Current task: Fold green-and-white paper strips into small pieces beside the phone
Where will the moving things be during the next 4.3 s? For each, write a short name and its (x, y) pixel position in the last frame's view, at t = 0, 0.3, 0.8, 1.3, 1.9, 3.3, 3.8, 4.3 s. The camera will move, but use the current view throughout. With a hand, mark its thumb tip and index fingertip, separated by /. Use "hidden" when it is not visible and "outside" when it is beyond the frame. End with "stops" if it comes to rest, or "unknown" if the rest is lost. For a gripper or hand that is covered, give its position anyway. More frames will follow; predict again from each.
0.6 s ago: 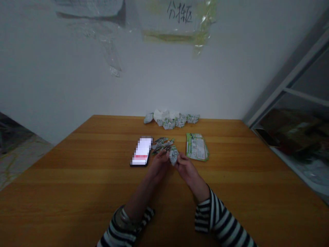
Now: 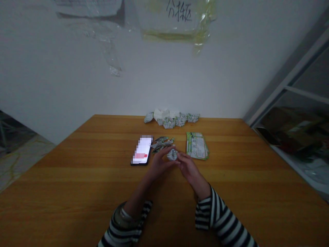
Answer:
small folded green-and-white paper: (173, 155) (172, 155) (172, 156) (170, 164) (173, 158) (174, 154) (173, 154) (173, 152)
left hand: (178, 162)/(177, 148) (177, 160)/(176, 150) (177, 161)/(176, 150) (174, 153)/(176, 156) (172, 157)/(172, 158) (169, 148)/(170, 157) (175, 154)/(173, 150) (172, 150)/(173, 147)
right hand: (177, 155)/(177, 156) (177, 155)/(177, 158) (177, 156)/(173, 157) (166, 170)/(164, 162) (173, 159)/(173, 159) (179, 152)/(180, 158) (178, 151)/(175, 156) (173, 155)/(173, 151)

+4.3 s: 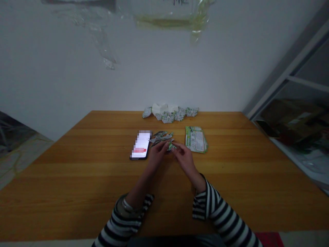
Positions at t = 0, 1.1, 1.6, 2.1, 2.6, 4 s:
left hand: (170, 144)/(171, 141) (173, 149)/(176, 144) (166, 141)/(172, 143) (173, 146)/(174, 150) (170, 145)/(171, 145) (171, 148)/(171, 150)
right hand: (172, 149)/(172, 145) (175, 151)/(170, 143) (176, 148)/(174, 141) (173, 148)/(173, 154) (175, 147)/(173, 145) (173, 149)/(173, 155)

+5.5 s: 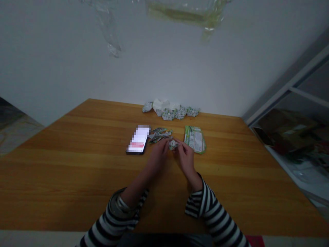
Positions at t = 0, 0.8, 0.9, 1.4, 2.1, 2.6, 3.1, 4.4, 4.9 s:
small folded green-and-white paper: (173, 145) (173, 146) (173, 146) (173, 147) (173, 144) (170, 144) (172, 143) (170, 153) (171, 151)
left hand: (168, 144)/(172, 140) (170, 150)/(173, 145) (172, 152)/(172, 148) (172, 148)/(169, 148) (170, 147)/(169, 137) (171, 147)/(168, 134) (168, 143)/(171, 140) (168, 147)/(169, 142) (171, 149)/(171, 145)
right hand: (178, 144)/(174, 139) (173, 149)/(173, 146) (174, 149)/(174, 149) (175, 148)/(175, 148) (174, 146)/(174, 147) (171, 148)/(170, 148) (173, 147)/(173, 143) (173, 149)/(172, 148) (172, 149)/(172, 146)

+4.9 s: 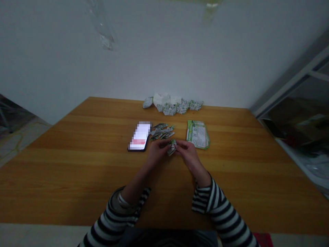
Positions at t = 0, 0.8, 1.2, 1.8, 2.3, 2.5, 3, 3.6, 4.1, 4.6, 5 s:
small folded green-and-white paper: (173, 148) (174, 150) (174, 151) (174, 151) (175, 148) (174, 147) (176, 142) (175, 141) (178, 141) (171, 142) (175, 146)
left hand: (173, 146)/(174, 141) (173, 147)/(174, 148) (172, 146)/(175, 145) (173, 146)/(176, 146) (174, 146)/(178, 148) (173, 146)/(176, 147) (174, 145)/(178, 147) (172, 146)/(175, 148) (174, 145)/(178, 145) (168, 139)/(169, 137) (173, 143)/(173, 145)

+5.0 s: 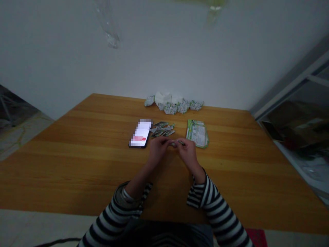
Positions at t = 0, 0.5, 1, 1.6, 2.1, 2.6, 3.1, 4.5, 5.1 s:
green-and-white printed paper sheet: (197, 133) (197, 133) (194, 132) (172, 136) (174, 134) (173, 135) (173, 136) (175, 146) (177, 143)
left hand: (172, 141)/(173, 143) (167, 139)/(170, 138) (158, 131)/(159, 125) (166, 132)/(170, 137) (166, 133)/(171, 132) (169, 135)/(172, 134) (168, 133)/(172, 134) (173, 140)/(173, 143) (175, 145)/(172, 150)
right hand: (175, 141)/(172, 145) (178, 139)/(172, 137) (189, 145)/(188, 135) (170, 150)/(164, 149) (184, 136)/(183, 141) (184, 136)/(184, 144) (184, 137)/(184, 145) (182, 139)/(179, 142) (186, 137)/(182, 142)

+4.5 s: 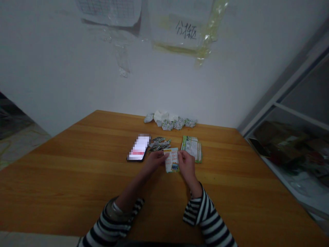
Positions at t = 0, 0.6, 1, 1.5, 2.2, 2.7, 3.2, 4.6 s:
green-and-white printed paper sheet: (172, 160) (174, 157) (170, 150) (169, 154) (173, 151) (173, 151) (173, 152) (173, 157)
left hand: (170, 154)/(170, 157) (172, 159)/(169, 164) (169, 156)/(167, 159) (168, 153)/(170, 151) (169, 151)/(172, 151) (169, 151)/(173, 152) (169, 151)/(170, 156) (171, 154)/(170, 150)
right hand: (179, 153)/(175, 156) (182, 151)/(179, 156) (180, 154)/(177, 147) (176, 157)/(174, 157) (177, 152)/(178, 157) (177, 152)/(177, 158) (177, 152)/(179, 152) (178, 156)/(176, 157)

